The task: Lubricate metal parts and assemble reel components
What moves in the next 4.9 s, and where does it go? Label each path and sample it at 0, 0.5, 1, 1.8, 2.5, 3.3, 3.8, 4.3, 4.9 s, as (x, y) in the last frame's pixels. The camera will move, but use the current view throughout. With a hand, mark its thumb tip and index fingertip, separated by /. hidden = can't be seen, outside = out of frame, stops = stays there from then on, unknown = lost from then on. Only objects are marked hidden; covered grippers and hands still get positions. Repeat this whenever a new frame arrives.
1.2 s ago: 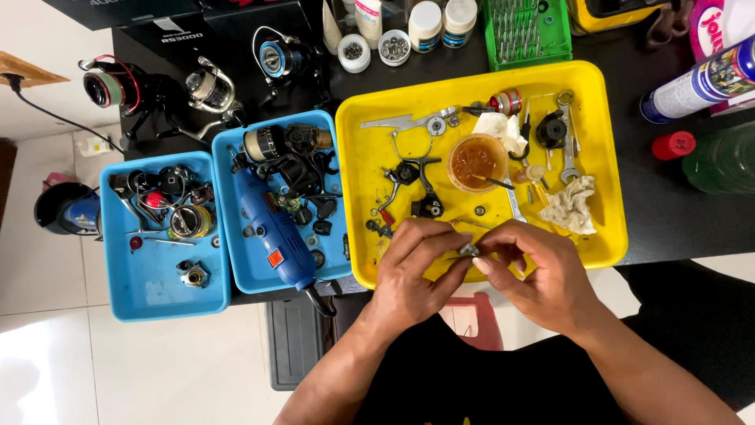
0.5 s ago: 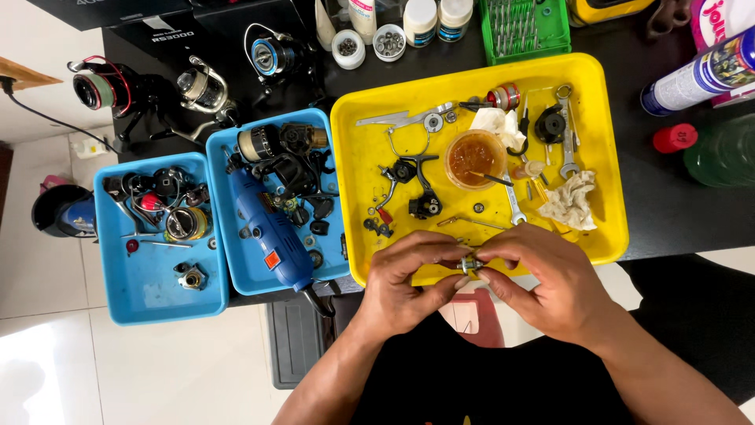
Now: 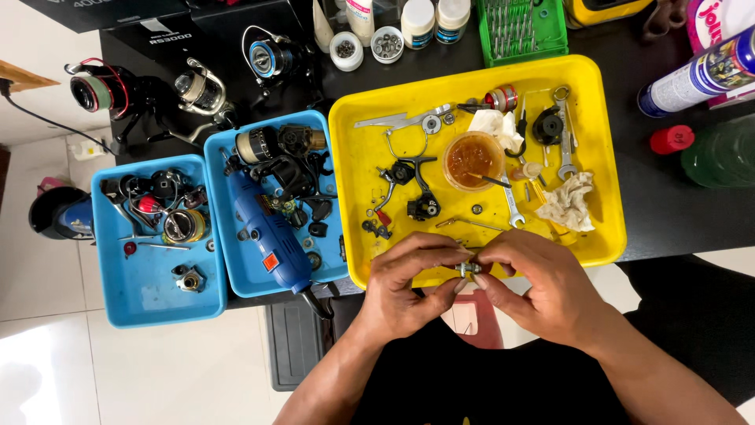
small metal gear with shaft: (465, 269) (459, 272) (448, 263) (442, 269) (439, 282) (449, 248) (449, 247) (455, 253) (460, 275)
small metal bearing ring: (477, 269) (480, 273) (502, 269) (494, 260) (487, 275) (490, 249) (497, 248) (510, 259) (512, 275)
left hand: (464, 281)/(465, 254) (461, 285)/(459, 256) (448, 277)/(444, 249) (480, 288)/(474, 259) (483, 283)/(480, 259) (443, 272)/(453, 208) (442, 253)/(461, 215) (440, 255)/(465, 214) (449, 287)/(454, 224)
right hand: (482, 272)/(477, 263) (481, 279)/(477, 261) (507, 281)/(487, 265) (494, 270)/(492, 267) (495, 278)/(482, 290) (497, 256)/(489, 257) (505, 257)/(500, 247) (518, 269)/(515, 252) (521, 282)/(513, 271)

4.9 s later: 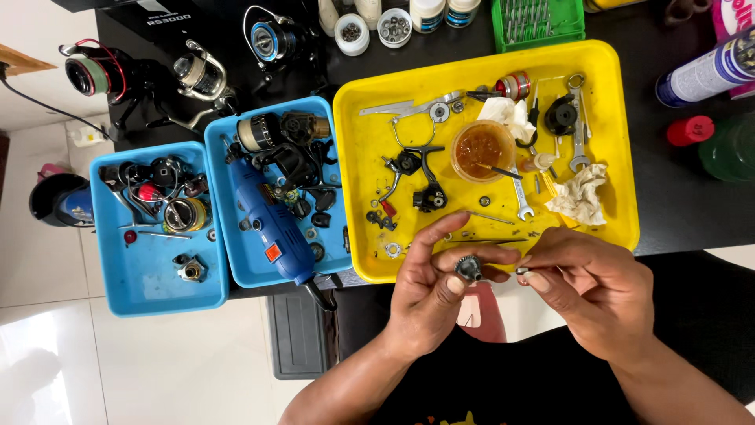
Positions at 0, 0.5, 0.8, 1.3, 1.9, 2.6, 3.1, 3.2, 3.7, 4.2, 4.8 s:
small metal gear with shaft: (468, 269) (464, 273) (466, 279) (487, 255) (477, 240) (481, 245) (476, 245) (475, 245) (480, 238) (529, 249) (557, 267)
small metal bearing ring: (523, 270) (524, 273) (524, 268) (506, 246) (500, 241) (495, 244) (494, 244) (493, 243) (504, 241) (575, 248) (595, 273)
left hand: (457, 282)/(462, 216) (442, 282)/(470, 259) (446, 288)/(470, 264) (502, 265)/(496, 232) (463, 229)/(477, 230) (472, 242)/(479, 231) (478, 253)/(478, 226) (473, 251)/(478, 231) (484, 242)/(499, 229) (557, 252)/(557, 245) (588, 270)/(581, 277)
right hand: (531, 278)/(523, 266) (530, 282)/(529, 270) (531, 276)/(529, 263) (518, 245)/(516, 242) (496, 239)/(495, 231) (491, 244)/(490, 243) (496, 244)/(497, 241) (500, 244)/(500, 241) (509, 247)/(510, 240) (580, 254)/(584, 246) (600, 284)/(596, 267)

